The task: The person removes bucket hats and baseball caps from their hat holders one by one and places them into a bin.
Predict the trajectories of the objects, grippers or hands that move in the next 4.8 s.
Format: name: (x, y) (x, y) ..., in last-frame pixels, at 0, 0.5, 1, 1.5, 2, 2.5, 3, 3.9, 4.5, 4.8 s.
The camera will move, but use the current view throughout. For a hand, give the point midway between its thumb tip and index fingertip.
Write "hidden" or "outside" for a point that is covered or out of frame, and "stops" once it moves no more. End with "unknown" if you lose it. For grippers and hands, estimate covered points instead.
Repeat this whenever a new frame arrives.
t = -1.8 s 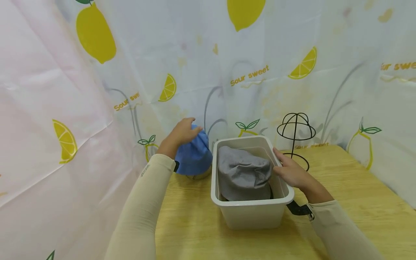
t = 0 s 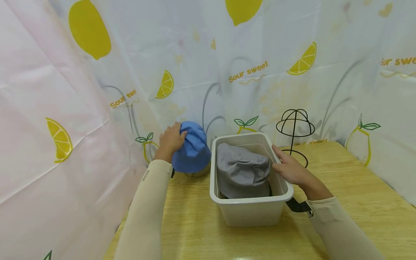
blue bucket hat: (192, 148) (191, 146) (191, 140) (191, 134) (193, 130) (195, 123) (200, 120) (219, 126) (232, 133) (238, 138)
left hand: (179, 126) (179, 124) (179, 116) (178, 109) (180, 103) (181, 96) (185, 92) (208, 96) (220, 102) (228, 106)

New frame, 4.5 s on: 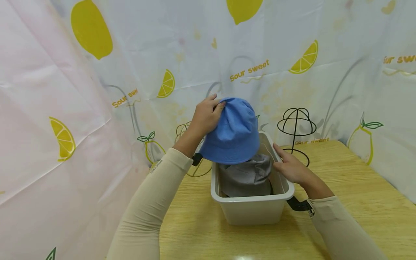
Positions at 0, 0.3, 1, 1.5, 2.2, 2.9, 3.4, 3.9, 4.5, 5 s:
blue bucket hat: (233, 132) (239, 137) (246, 152) (247, 160) (249, 164) (248, 167) (247, 168) (247, 171) stops
left hand: (221, 101) (229, 106) (239, 124) (241, 134) (246, 138) (246, 143) (248, 148) (245, 155) (247, 162) (245, 167)

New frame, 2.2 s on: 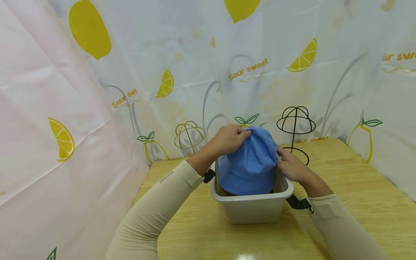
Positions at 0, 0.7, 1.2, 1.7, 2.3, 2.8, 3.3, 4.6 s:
blue bucket hat: (248, 163) (247, 166) (246, 167) (247, 170) (247, 172) (247, 172) (248, 173) hidden
left hand: (245, 137) (245, 142) (247, 147) (244, 154) (246, 161) (244, 166) (245, 169) unknown

